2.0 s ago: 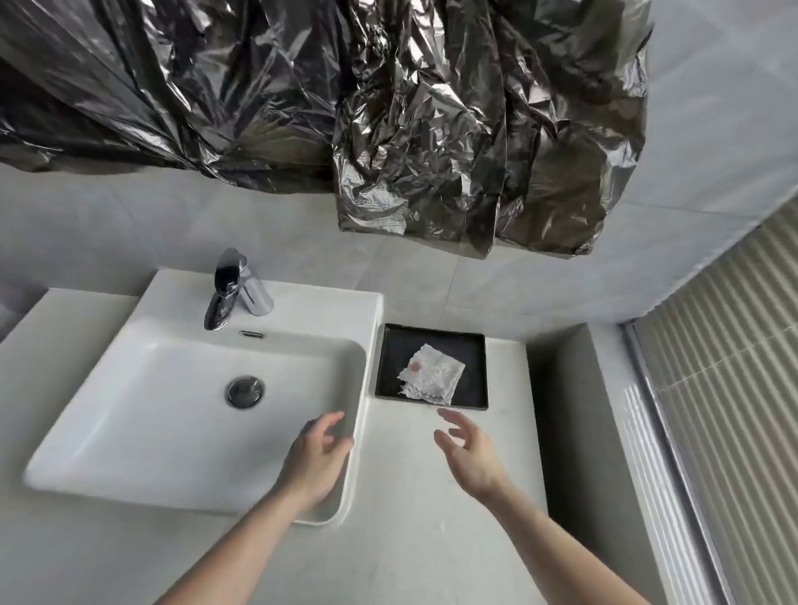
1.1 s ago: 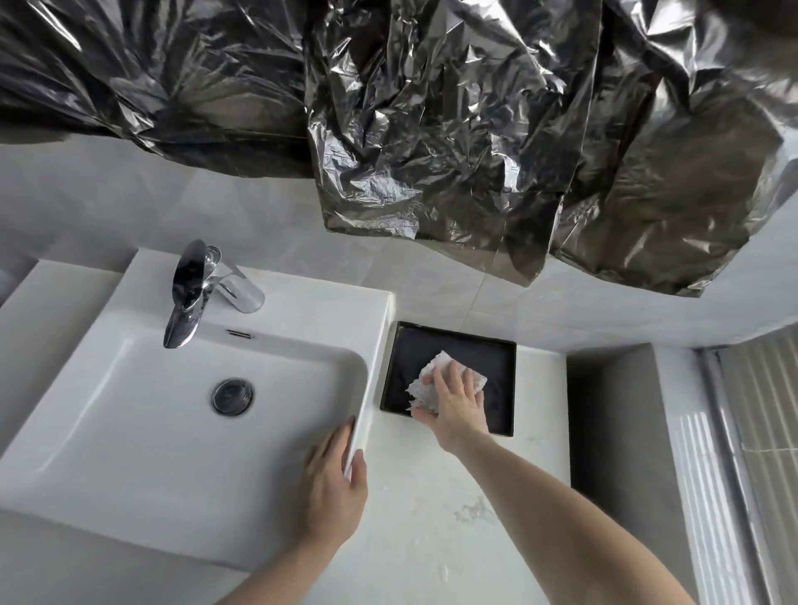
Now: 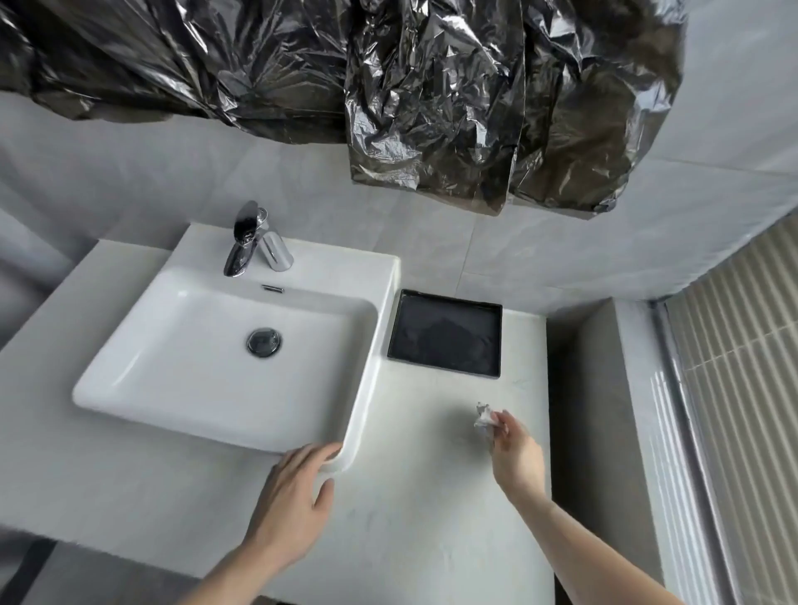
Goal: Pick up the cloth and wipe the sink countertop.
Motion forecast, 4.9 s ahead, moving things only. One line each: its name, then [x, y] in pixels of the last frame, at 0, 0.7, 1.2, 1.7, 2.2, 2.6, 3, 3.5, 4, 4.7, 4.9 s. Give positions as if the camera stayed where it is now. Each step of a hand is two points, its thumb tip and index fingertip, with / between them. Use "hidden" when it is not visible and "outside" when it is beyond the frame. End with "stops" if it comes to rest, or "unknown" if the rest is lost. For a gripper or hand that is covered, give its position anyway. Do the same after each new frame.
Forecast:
crumpled white cloth: [487, 418] [474, 429] [467, 443] [430, 424] [447, 417] [413, 392] [393, 398] [492, 418] [457, 425] [433, 405] [398, 401]
left hand: [328, 483]/[340, 446] [262, 549]/[229, 501] [294, 543]/[225, 495] [270, 516]/[234, 493] stops
right hand: [494, 423]/[482, 423] [455, 443]/[470, 417] [461, 454]/[461, 434] [421, 435]/[425, 416] [445, 431]/[448, 408] [417, 396]/[411, 384] [388, 412]/[394, 384] [499, 425]/[503, 405] [424, 430]/[430, 398] [437, 416]/[440, 396] [399, 416]/[410, 387]

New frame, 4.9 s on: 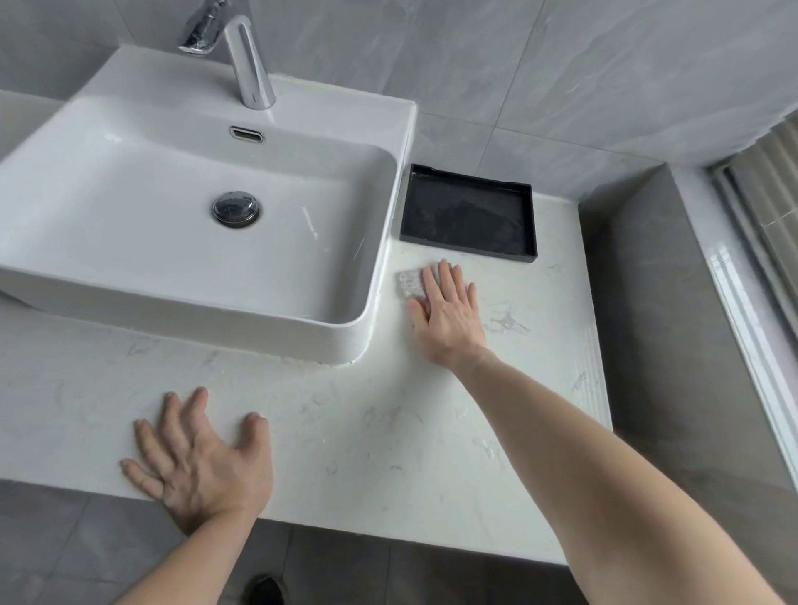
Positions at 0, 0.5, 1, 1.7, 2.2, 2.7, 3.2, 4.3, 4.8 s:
crumpled white cloth: [419, 282] [544, 305] [586, 320] [546, 327] [394, 316] [546, 350] [381, 354] [463, 396] [526, 405]
right hand: [421, 299]/[431, 268] [541, 322]/[557, 296] [538, 319]/[555, 296] [557, 344]/[551, 320] [414, 332]/[397, 312] [548, 369]/[545, 343] [379, 377]/[373, 352] [486, 434]/[472, 386] [550, 437]/[531, 395]

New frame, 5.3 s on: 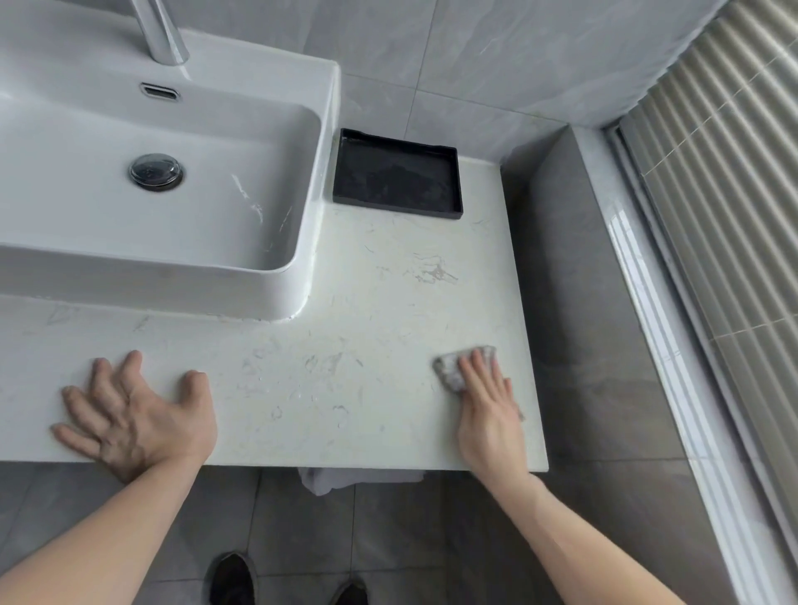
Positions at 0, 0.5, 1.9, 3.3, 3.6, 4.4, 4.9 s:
crumpled white cloth: [461, 367] [389, 391] [348, 445] [502, 346] [495, 387] [467, 324] [258, 460]
right hand: [474, 404]/[465, 359] [402, 418]/[390, 377] [366, 465]/[349, 426] [514, 365]/[504, 338] [504, 413]/[502, 376] [476, 343]/[466, 322] [284, 487]/[251, 446]

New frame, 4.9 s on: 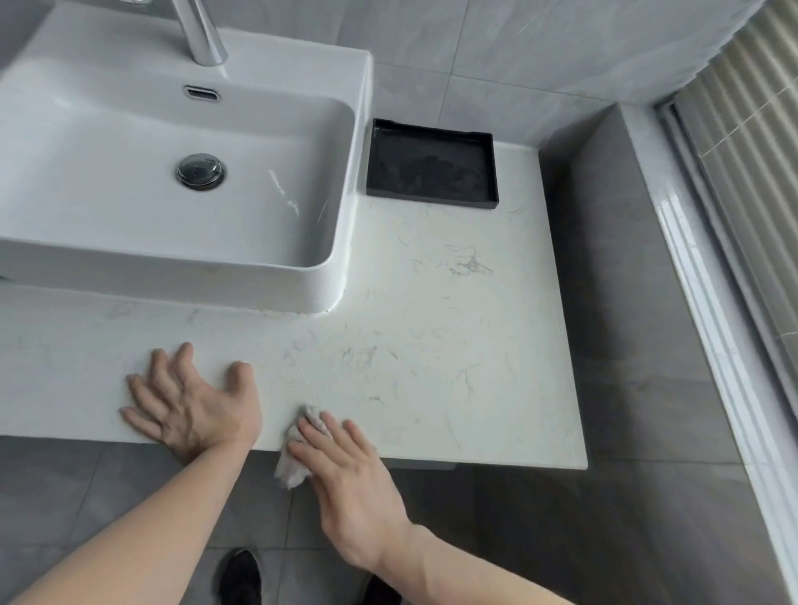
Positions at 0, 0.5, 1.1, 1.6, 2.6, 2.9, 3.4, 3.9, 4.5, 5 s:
crumpled white cloth: [301, 447] [472, 308] [277, 400] [399, 331] [334, 323] [342, 329] [223, 393] [312, 330] [318, 342] [169, 358]
left hand: [235, 371]/[185, 352] [237, 371]/[187, 352] [226, 380]/[192, 351] [92, 377]/[88, 340] [40, 354]/[28, 314] stops
right hand: [324, 473]/[294, 434] [482, 318]/[476, 298] [286, 437]/[267, 392] [411, 350]/[396, 332] [350, 347]/[321, 325] [340, 357]/[344, 315] [251, 427]/[217, 375] [307, 358]/[319, 315] [318, 368]/[321, 329] [154, 386]/[181, 338]

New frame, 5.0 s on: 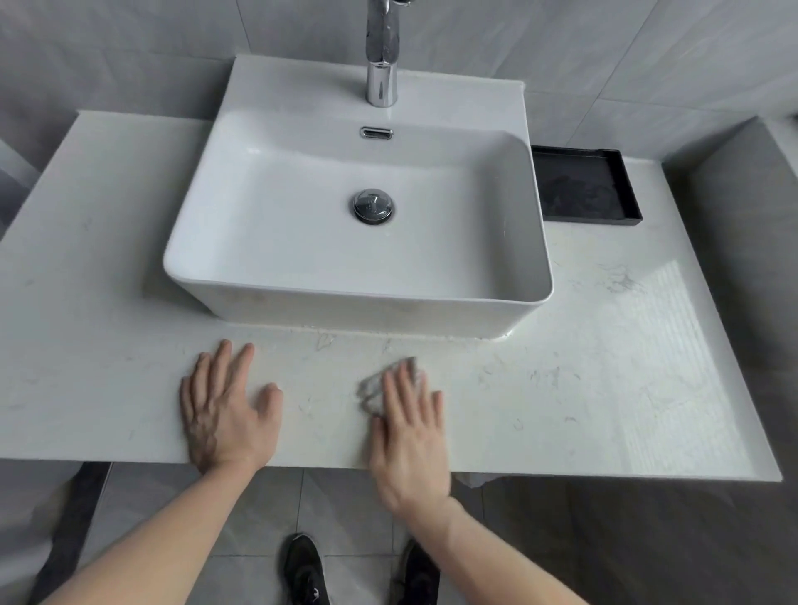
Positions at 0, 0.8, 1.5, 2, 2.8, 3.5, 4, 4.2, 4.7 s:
crumpled white cloth: [387, 388] [454, 359] [500, 370] [250, 363] [201, 373] [386, 346] [274, 335] [160, 348] [394, 350]
left hand: [267, 388]/[245, 350] [264, 392]/[247, 351] [234, 415]/[239, 359] [141, 392]/[159, 347] outside outside outside outside outside
right hand: [379, 416]/[394, 369] [451, 385]/[466, 348] [499, 398]/[506, 364] [264, 420]/[269, 342] [202, 427]/[211, 360] [369, 352]/[404, 341] [247, 386]/[286, 332] [171, 400]/[161, 336] [382, 368]/[404, 343]

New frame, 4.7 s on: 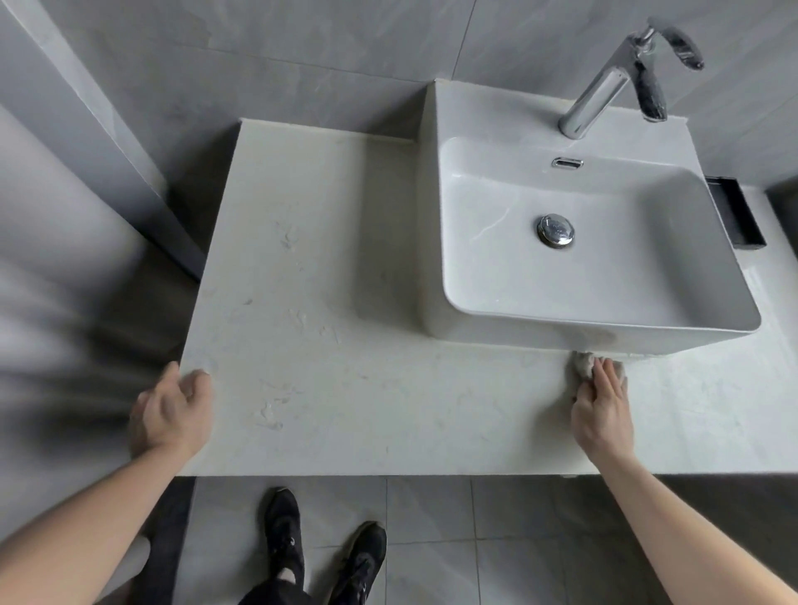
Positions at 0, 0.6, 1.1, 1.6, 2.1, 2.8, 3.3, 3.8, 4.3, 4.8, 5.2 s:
crumpled white cloth: [594, 367] [298, 397] [555, 394] [314, 458] [580, 387] [312, 417] [565, 364] [465, 355] [325, 396] [331, 317] [280, 444]
left hand: [193, 376]/[176, 374] [193, 376]/[185, 383] [193, 377]/[185, 390] [195, 377]/[189, 395] [194, 375]/[189, 395] [193, 378]/[187, 397] [195, 378]/[185, 385] [194, 377]/[188, 395] [192, 375]/[187, 391] [191, 372]/[180, 373] [190, 375]/[187, 381]
right hand: [590, 384]/[598, 360] [316, 438]/[299, 385] [553, 414]/[559, 384] [341, 503]/[320, 442] [572, 404]/[579, 378] [342, 458]/[319, 401] [584, 380]/[570, 366] [459, 379]/[476, 350] [347, 417]/[335, 373] [333, 338]/[338, 305] [313, 457]/[272, 426]

